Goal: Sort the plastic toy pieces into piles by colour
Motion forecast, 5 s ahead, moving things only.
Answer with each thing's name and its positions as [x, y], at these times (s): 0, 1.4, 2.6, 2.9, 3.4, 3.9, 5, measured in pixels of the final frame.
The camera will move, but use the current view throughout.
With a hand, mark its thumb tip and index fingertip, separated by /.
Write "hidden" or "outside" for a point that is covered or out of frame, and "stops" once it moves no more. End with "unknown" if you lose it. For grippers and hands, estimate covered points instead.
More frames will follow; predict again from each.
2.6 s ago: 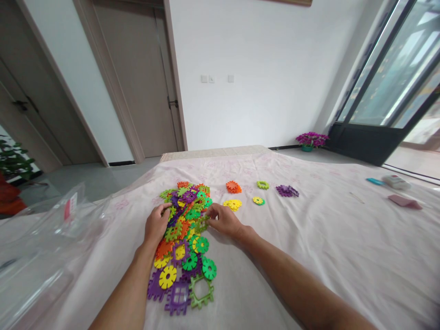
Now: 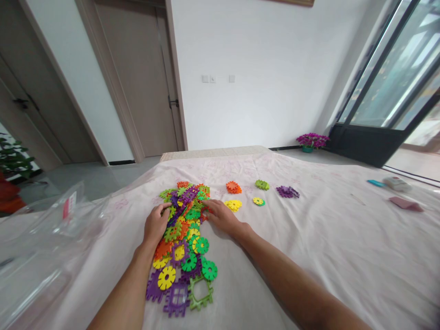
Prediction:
lime green square piece: [202, 199] [261, 183] stops
orange square frame piece: [206, 214] [206, 214] [206, 214] [206, 214] [208, 211] [227, 193] [222, 188]
right hand: [208, 214]/[201, 203] [264, 192]/[265, 184] [249, 192]/[244, 189] [221, 208]/[215, 206] [211, 216]/[212, 216] [233, 190]/[233, 198] [214, 216]/[205, 209]

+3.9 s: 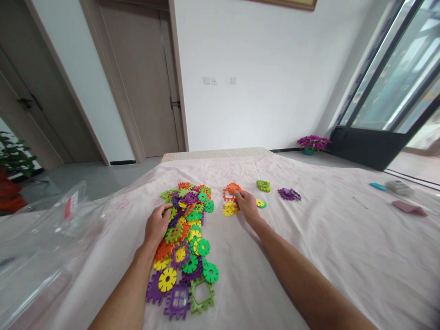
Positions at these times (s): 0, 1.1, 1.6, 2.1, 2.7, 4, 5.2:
green snowflake disc: [209, 206] [209, 206] [209, 209] [209, 215] [206, 219] [246, 196] hidden
right hand: [234, 192]/[235, 199] [215, 217]/[207, 210] [211, 217]/[210, 212] [209, 222]/[207, 213] [204, 227]/[204, 216] [248, 196]/[245, 192] [246, 200]/[238, 197]

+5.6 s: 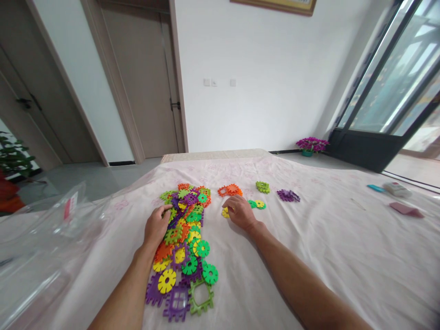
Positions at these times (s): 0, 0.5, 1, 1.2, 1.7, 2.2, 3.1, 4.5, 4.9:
lime green square piece: hidden hidden hidden hidden [197, 210] [197, 210] [197, 210] [195, 209] [210, 203]
right hand: [232, 209]/[223, 209] [227, 213]/[223, 217] [226, 214]/[221, 216] [216, 221]/[210, 217] [212, 226]/[206, 225] [213, 226]/[206, 225] [203, 234]/[196, 217] [203, 225]/[196, 210] [216, 205]/[216, 205]

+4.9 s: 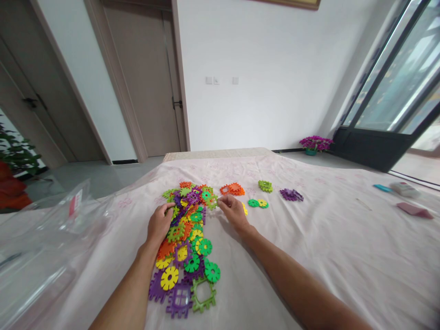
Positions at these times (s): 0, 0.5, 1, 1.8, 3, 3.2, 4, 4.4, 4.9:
lime green square piece: [212, 202] [243, 188] [264, 185] [258, 185] stops
green snowflake disc: [206, 247] [206, 247] [206, 247] [206, 247] [206, 247] [206, 247] [206, 247] [205, 250] [203, 238]
right hand: [219, 203]/[218, 204] [249, 189]/[251, 186] [268, 189]/[270, 186] [258, 193]/[255, 188] [226, 218]/[217, 218] [223, 221]/[215, 222] [207, 236]/[204, 236] [205, 252]/[206, 241] [206, 237]/[206, 234]

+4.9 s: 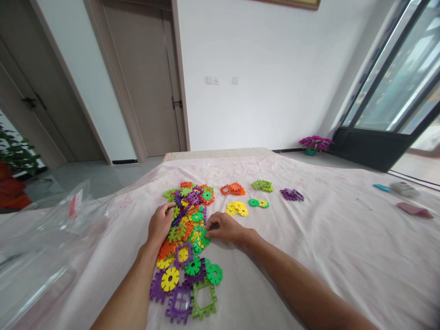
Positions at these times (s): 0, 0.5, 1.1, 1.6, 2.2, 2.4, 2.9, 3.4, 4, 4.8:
green snowflake disc: [204, 237] [216, 211] [255, 193] [260, 201] stops
yellow snowflake disc: [263, 203] [263, 203] [263, 203] [263, 203] [264, 202] [265, 195] [239, 208] [239, 208] [239, 208] hidden
yellow snowflake disc: hidden [203, 230] [203, 230] [203, 230] [203, 230] [203, 230] [203, 230] [203, 230] [204, 228] [238, 202]
right hand: [207, 237]/[207, 233] [219, 209]/[219, 210] [259, 190]/[256, 189] unknown

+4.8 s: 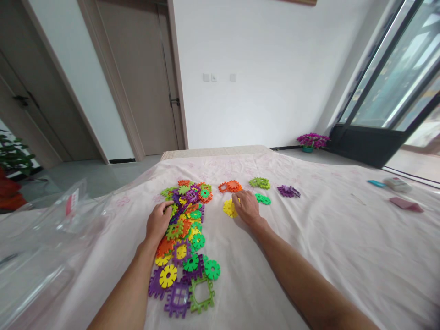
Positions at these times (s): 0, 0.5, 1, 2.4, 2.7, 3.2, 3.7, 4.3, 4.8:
green snowflake disc: [198, 241] [198, 241] [200, 232] [257, 196] [257, 196] [257, 196] hidden hidden hidden
green snowflake disc: [195, 214] [195, 214] [195, 214] [195, 214] [197, 214] [209, 206] [246, 190] [256, 195] [256, 195]
right hand: [233, 196]/[235, 203] [199, 238]/[205, 231] [204, 233]/[208, 229] [209, 217]/[204, 211] [201, 220]/[197, 213] [213, 205]/[211, 206] [251, 189]/[248, 186] [256, 190]/[252, 187] [206, 224]/[204, 214]

